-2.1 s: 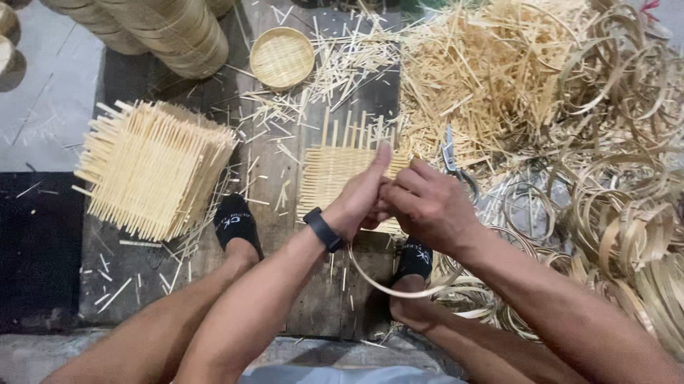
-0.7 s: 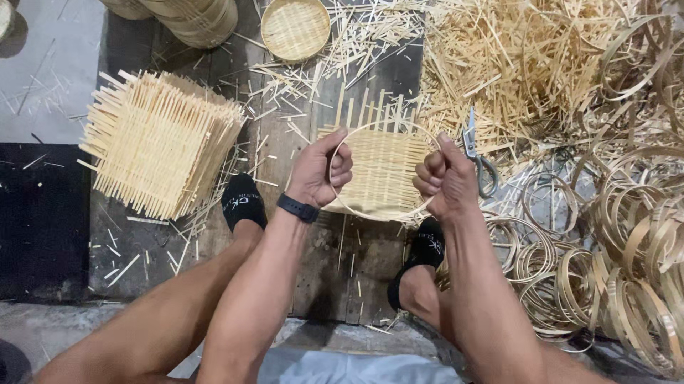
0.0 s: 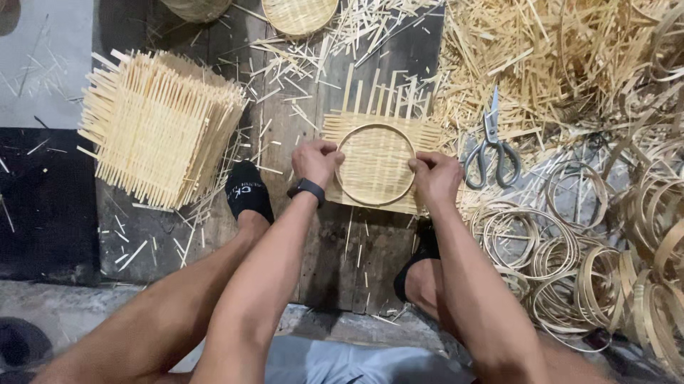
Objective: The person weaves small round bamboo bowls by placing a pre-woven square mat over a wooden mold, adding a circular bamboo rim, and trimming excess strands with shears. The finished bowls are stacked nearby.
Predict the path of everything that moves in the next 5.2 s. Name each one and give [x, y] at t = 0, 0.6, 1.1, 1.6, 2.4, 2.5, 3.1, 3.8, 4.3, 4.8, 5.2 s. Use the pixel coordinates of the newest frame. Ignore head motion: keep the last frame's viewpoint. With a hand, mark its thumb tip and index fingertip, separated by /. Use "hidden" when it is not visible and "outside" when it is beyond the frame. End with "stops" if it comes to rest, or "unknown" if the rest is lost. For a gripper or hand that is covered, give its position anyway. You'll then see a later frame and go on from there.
woven bamboo mat (bowl body): [378, 160] [378, 160] [378, 160] [380, 126] [370, 134] [371, 142] [388, 185] [387, 143] [390, 144] [389, 140] [391, 130]
metal shears: [492, 143] [492, 143] [492, 143] [492, 143] [492, 143] [492, 143] [492, 143] [476, 177] [435, 167] [437, 160] [436, 155]
left hand: [340, 155]/[334, 147] [339, 157]/[332, 150] [340, 158]/[334, 153] [373, 118]/[372, 115] [369, 114]/[365, 121] [371, 112]/[369, 118] [354, 193]/[365, 193] [381, 181]/[371, 124] [375, 181]/[378, 136] [358, 175]/[389, 146] [388, 181]/[370, 131]
right hand: [415, 163]/[418, 157] [414, 154]/[419, 149] [414, 154]/[418, 149] [352, 180]/[351, 147] [385, 111]/[391, 139] [392, 112]/[390, 142] [493, 187]/[503, 190] [459, 194]/[471, 195] [442, 181]/[460, 173] [447, 172]/[463, 165] [448, 168]/[459, 162]

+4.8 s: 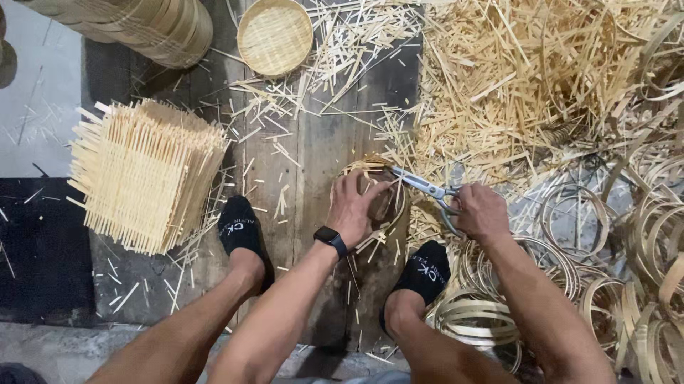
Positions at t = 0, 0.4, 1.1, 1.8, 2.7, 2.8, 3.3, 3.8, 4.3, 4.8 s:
thin bamboo rim ring: [373, 198] [370, 195] [367, 202] [362, 199] [365, 199] [367, 203] [370, 205] [371, 208] [381, 213] [380, 215]
round wooden mold: [375, 198] [372, 195] [369, 202] [364, 199] [367, 199] [369, 204] [371, 205] [371, 211] [381, 215] [380, 215]
metal shears: [436, 194] [435, 189] [428, 192] [427, 194] [427, 188] [416, 184] [419, 188] [488, 166] stops
left hand: [354, 213]/[385, 184] [383, 220]/[364, 172] [362, 228]/[383, 182] [360, 224]/[369, 182] [378, 226]/[370, 174] [375, 230]/[378, 177] [378, 235]/[388, 184] [363, 176]/[358, 173] [382, 177]/[378, 170] [352, 207]/[346, 206]
right hand: [448, 206]/[464, 198] [449, 202]/[460, 195] [437, 202]/[453, 195] [439, 208]/[456, 196] [437, 207]/[456, 191] [434, 200]/[446, 184] [437, 202]/[449, 189] [463, 200]/[482, 189] [411, 206]/[414, 207] [412, 222]/[413, 224]

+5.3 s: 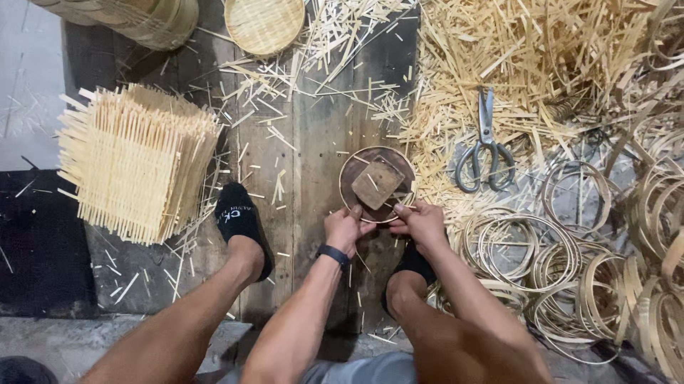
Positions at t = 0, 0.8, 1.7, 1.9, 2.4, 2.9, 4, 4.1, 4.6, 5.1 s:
woven bamboo mat (bowl body): hidden [390, 177] [333, 161] [327, 95] [274, 7] [274, 15] stops
round wooden mold: [377, 185] [395, 200] [438, 202] [448, 203] [463, 224] [413, 204] [368, 182] [363, 180] [358, 181] hidden
square woven bamboo mat: hidden hidden hidden hidden hidden hidden [161, 180] [159, 179] [147, 164] [355, 176]
left hand: [359, 207]/[365, 210] [379, 176]/[379, 167] [353, 194]/[362, 175] [318, 140]/[326, 127] [282, 59]/[287, 46] [372, 161]/[372, 170] [136, 189]/[134, 175] [130, 187]/[132, 181] [148, 192]/[141, 179] [351, 232]/[375, 212]
right hand: [398, 206]/[396, 208] [386, 209]/[406, 184] [457, 210]/[457, 188] [468, 213]/[470, 192] [483, 236]/[485, 218] [445, 204]/[427, 189] [397, 203]/[393, 204] [400, 202]/[394, 203] [411, 208]/[401, 212] [406, 188]/[405, 181]

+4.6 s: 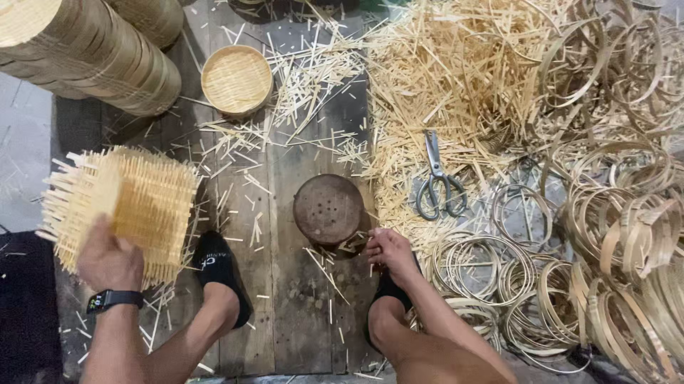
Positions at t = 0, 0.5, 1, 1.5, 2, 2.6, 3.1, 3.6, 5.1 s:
square woven bamboo mat: [120, 208] [322, 207] [329, 208] [341, 204] stops
thin bamboo rim ring: hidden hidden hidden hidden [471, 220] [408, 283] hidden hidden hidden
bunch of bamboo rings: hidden hidden hidden [663, 242] [663, 242] [663, 242] [680, 245] [678, 251] [637, 241]
left hand: [121, 235]/[114, 223] [326, 256]/[346, 234] [289, 212]/[283, 202] [301, 209]/[290, 198] [363, 214]/[359, 192] [387, 238]/[392, 249] [338, 228]/[336, 217] [332, 227]/[334, 218] [343, 234]/[344, 224]
right hand: [378, 230]/[370, 235] [371, 210]/[370, 206] [366, 210]/[370, 200] [477, 210]/[495, 203] [499, 240]/[489, 239] [432, 245]/[426, 246] outside [674, 254]/outside [506, 256]/[539, 234]

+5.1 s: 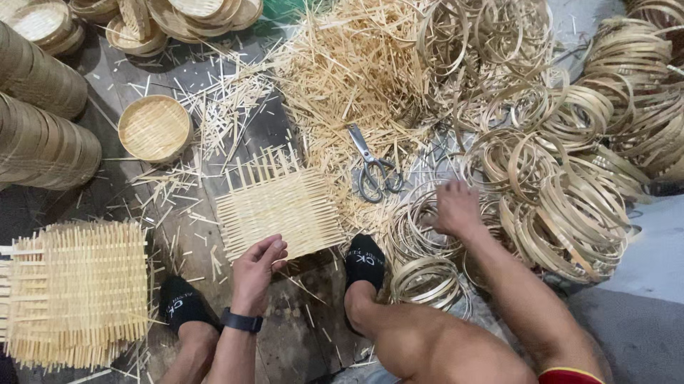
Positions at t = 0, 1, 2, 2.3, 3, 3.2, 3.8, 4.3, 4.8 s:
thin bamboo rim ring: [430, 217] [379, 216] [324, 247] [361, 201] hidden hidden hidden hidden hidden
thin bamboo rim ring: hidden hidden hidden hidden [422, 221] [357, 223] [348, 227] [368, 237] hidden
left hand: [279, 244]/[279, 237] [325, 214]/[335, 206] [289, 223]/[298, 240] [289, 228]/[311, 253] [294, 244]/[303, 250] [335, 240]/[333, 223] [319, 264]/[329, 251] [285, 243]/[289, 230] [286, 251]/[289, 244]
right hand: [426, 217]/[444, 191] [413, 188]/[415, 208] [339, 255]/[330, 252] [370, 206]/[374, 207] [414, 228]/[419, 226] [378, 237]/[379, 236] [364, 199]/[363, 180] [366, 202]/[383, 215] [420, 247]/[423, 236]

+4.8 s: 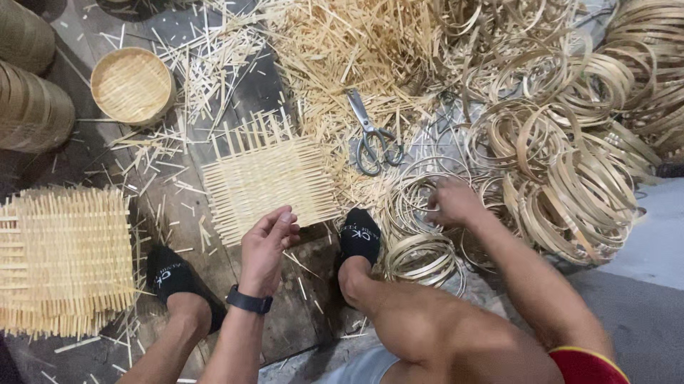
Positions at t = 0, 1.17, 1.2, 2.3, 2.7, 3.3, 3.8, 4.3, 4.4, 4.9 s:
square woven bamboo mat: [270, 187] [270, 187] [270, 187] [270, 187] [270, 187] [270, 187] [270, 187] [270, 187] [268, 179] [277, 172]
thin bamboo rim ring: [425, 201] [266, 206] [264, 204] [258, 204] [262, 193] [264, 195] [266, 195] [267, 197] [269, 190] [273, 182]
left hand: [285, 216]/[289, 208] [197, 167]/[203, 194] [195, 166]/[201, 193] [192, 176]/[197, 199] [222, 198]/[215, 194] [229, 203]/[223, 200] [232, 205]/[225, 202] [234, 188]/[216, 181] [247, 162]/[243, 154] [249, 146]/[253, 145]
right hand: [427, 214]/[431, 203] [287, 135]/[295, 164] [286, 136]/[294, 165] [286, 154]/[286, 171] [295, 174]/[298, 166] [293, 177]/[296, 170] [296, 179]/[302, 172] [283, 190]/[291, 171] [269, 235]/[264, 183] [272, 211]/[264, 192]

